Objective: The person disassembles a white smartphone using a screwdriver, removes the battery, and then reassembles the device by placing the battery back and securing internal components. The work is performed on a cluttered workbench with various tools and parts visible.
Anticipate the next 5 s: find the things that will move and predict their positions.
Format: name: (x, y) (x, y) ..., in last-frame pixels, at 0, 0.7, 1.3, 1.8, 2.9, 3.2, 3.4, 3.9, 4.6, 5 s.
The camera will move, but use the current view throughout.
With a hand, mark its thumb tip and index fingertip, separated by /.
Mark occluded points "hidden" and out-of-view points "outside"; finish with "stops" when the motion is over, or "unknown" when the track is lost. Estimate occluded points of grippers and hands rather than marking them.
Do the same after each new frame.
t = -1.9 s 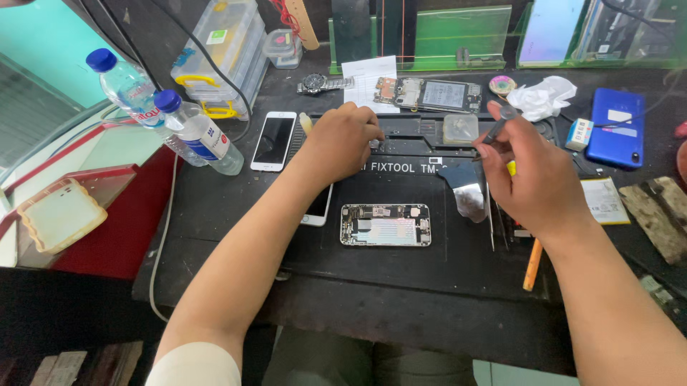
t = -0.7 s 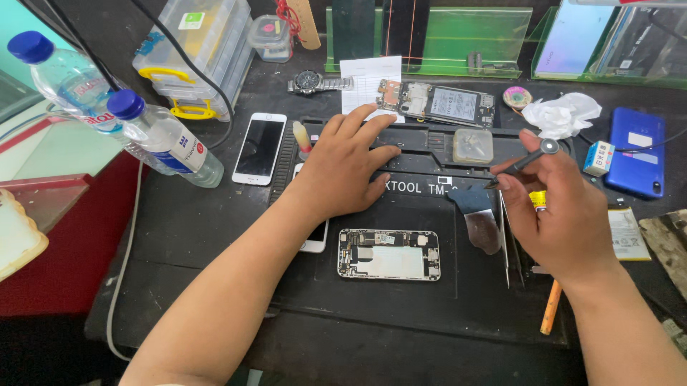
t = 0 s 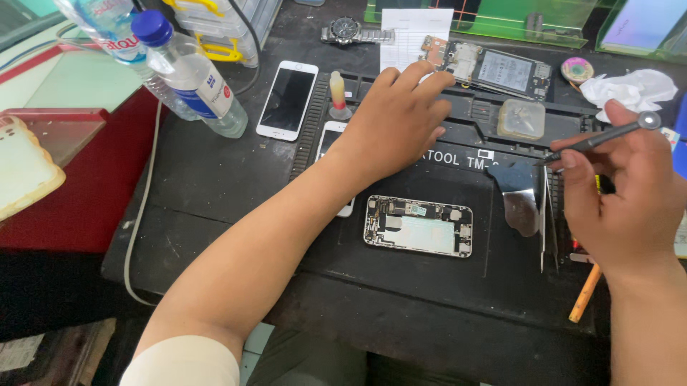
gray precision screwdriver: (599, 138) (592, 138) (582, 139) (598, 133) (541, 183) (476, 177) (478, 179) (496, 192) (507, 193) (515, 186)
small black phone component: hidden hidden hidden hidden hidden (429, 180) (428, 175) (442, 184) (457, 182) (461, 176)
left hand: (439, 131)/(434, 116) (414, 113)/(441, 112) (386, 108)/(409, 113) (420, 95)/(426, 96) (426, 167)/(427, 134) (420, 174)/(428, 127) (414, 174)/(422, 124) (425, 180)/(433, 145) (433, 198)/(451, 170) (382, 259)/(392, 197)
right hand: (570, 157)/(609, 113) (568, 152)/(600, 115) (566, 156)/(576, 142) (579, 152)/(600, 111) (515, 194)/(506, 187) (433, 194)/(432, 176) (434, 189)/(438, 172) (448, 199)/(451, 183) (458, 197)/(463, 178) (460, 193)/(468, 177)

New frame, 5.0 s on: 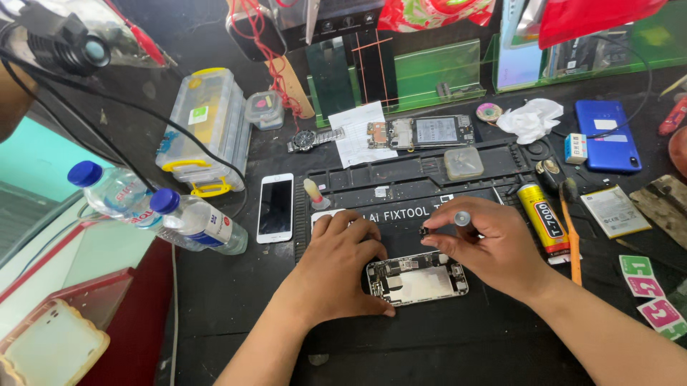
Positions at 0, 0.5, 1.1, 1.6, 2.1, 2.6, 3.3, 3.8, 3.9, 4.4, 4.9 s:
gray precision screwdriver: (466, 225) (412, 247) (395, 257) (392, 259) (422, 226) (461, 208) (485, 176) (508, 150) (513, 142) (505, 144) (502, 147)
left hand: (391, 319)/(381, 262) (357, 281)/(355, 230) (344, 271)/(353, 265) (342, 273)/(349, 263) (347, 269)/(369, 265) (367, 284)/(382, 244) (379, 290)/(367, 270) (388, 221)/(383, 194) (395, 212)/(393, 189) (391, 208)/(391, 185) (370, 215)/(365, 196)
right hand: (429, 243)/(429, 230) (397, 254)/(399, 252) (385, 266)/(385, 263) (383, 268)/(381, 264) (404, 232)/(410, 225) (447, 213)/(472, 233) (481, 176)/(478, 187) (491, 171)/(492, 136) (497, 164)/(507, 115) (495, 173)/(514, 115) (496, 175)/(511, 117)

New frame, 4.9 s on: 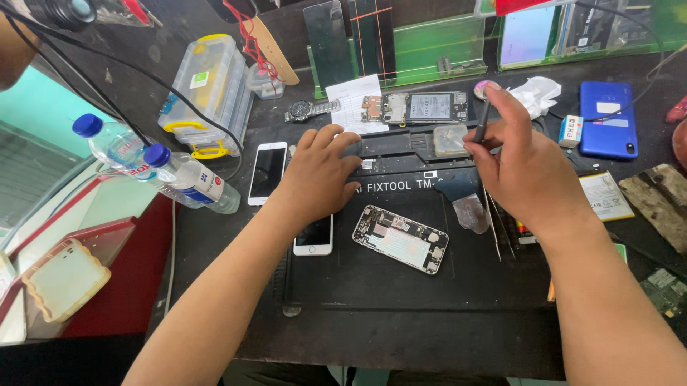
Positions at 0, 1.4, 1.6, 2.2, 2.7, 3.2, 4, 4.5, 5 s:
gray precision screwdriver: (482, 122) (464, 140) (455, 166) (441, 177) (438, 181) (463, 171) (462, 187) (459, 188) (451, 187)
left hand: (358, 186)/(354, 167) (389, 187)/(382, 181) (390, 205)/(383, 202) (383, 205)/(374, 202) (381, 205)/(371, 199) (375, 204)/(375, 196) (380, 215)/(374, 209) stops
right hand: (476, 151)/(491, 90) (433, 173)/(508, 102) (421, 196)/(498, 133) (415, 200)/(468, 148) (410, 203)/(465, 155) (433, 193)/(506, 140) (432, 207)/(509, 159) (433, 208)/(503, 160) (424, 207)/(489, 159)

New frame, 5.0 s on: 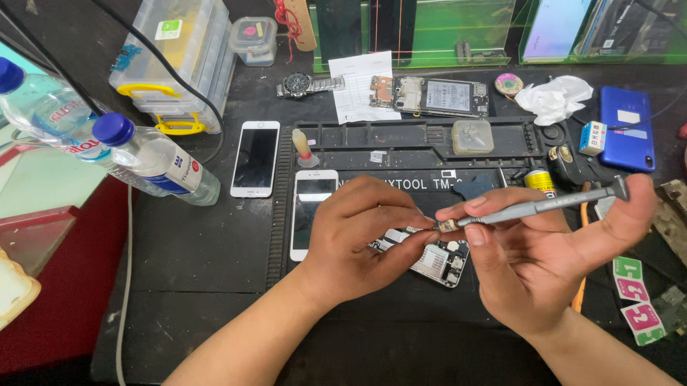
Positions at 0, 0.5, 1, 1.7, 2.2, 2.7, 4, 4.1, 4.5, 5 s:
gray precision screwdriver: (534, 207) (531, 186) (408, 205) (390, 208) (390, 210) (381, 215) (369, 225) (370, 221) hidden hidden
opened white smartphone chassis: (424, 255) (424, 255) (424, 255) (407, 253) (406, 250) (411, 252) (416, 241) (416, 239) (421, 250) (420, 254)
left hand: (434, 233)/(427, 223) (390, 193)/(380, 187) (356, 262)/(340, 244) (416, 299)/(360, 244) (418, 305)/(360, 246) (428, 313)/(365, 243) stops
right hand: (479, 224)/(617, 182) (484, 203)/(614, 159) (405, 226)/(427, 186) (387, 227)/(403, 191) (389, 230)/(403, 191) (379, 233)/(394, 196) (378, 234)/(373, 204) (375, 228)/(379, 205) (364, 231)/(379, 209) (359, 234)/(373, 214)

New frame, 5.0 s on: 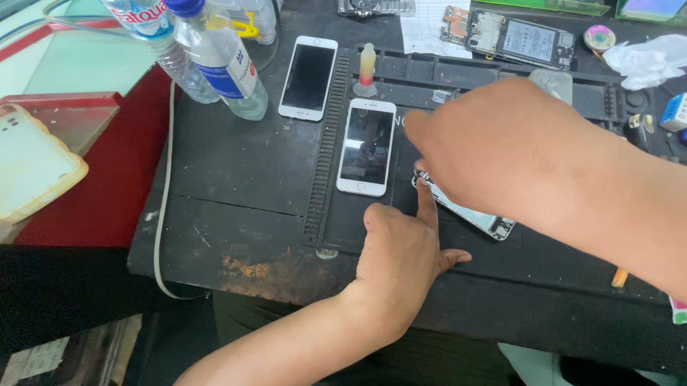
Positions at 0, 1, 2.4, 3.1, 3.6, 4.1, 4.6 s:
gray precision screwdriver: hidden hidden hidden (514, 103) (573, 101) (483, 155) (577, 106)
opened white smartphone chassis: (466, 204) (463, 204) (469, 197) (473, 193) (480, 192) (477, 186) (513, 144)
left hand: (466, 257)/(421, 181) (465, 254)/(422, 183) (463, 253)/(420, 183) (467, 251)/(420, 180) (448, 242)/(419, 178) (404, 57)/(389, 69) (438, 44)/(442, 61)
right hand: (432, 162)/(447, 144) (468, 160)/(468, 178) (422, 158)/(477, 156) (509, 100)/(529, 107) (600, 100)/(600, 115) (471, 232)/(513, 183) (509, 187)/(566, 148)

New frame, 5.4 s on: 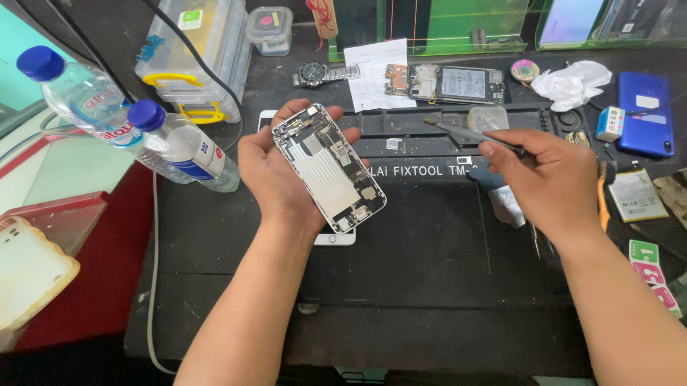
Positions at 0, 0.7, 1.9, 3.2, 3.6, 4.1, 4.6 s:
gray precision screwdriver: (478, 136) (447, 105) (409, 122) (558, 109) (511, 132) (507, 136) (532, 151)
opened white smartphone chassis: (328, 168) (320, 158) (313, 161) (427, 244) (414, 228) (419, 231) (424, 234)
left hand: (272, 130)/(309, 103) (269, 118)/(289, 98) (234, 107)/(282, 108) (449, 185)/(454, 189) (430, 167)/(449, 171) (436, 172)/(444, 180) (437, 170)/(442, 186)
right hand: (487, 148)/(491, 137) (425, 125)/(472, 75) (397, 145)/(424, 99) (537, 111)/(606, 76) (493, 141)/(555, 99) (485, 148)/(553, 100) (491, 165)/(602, 120)

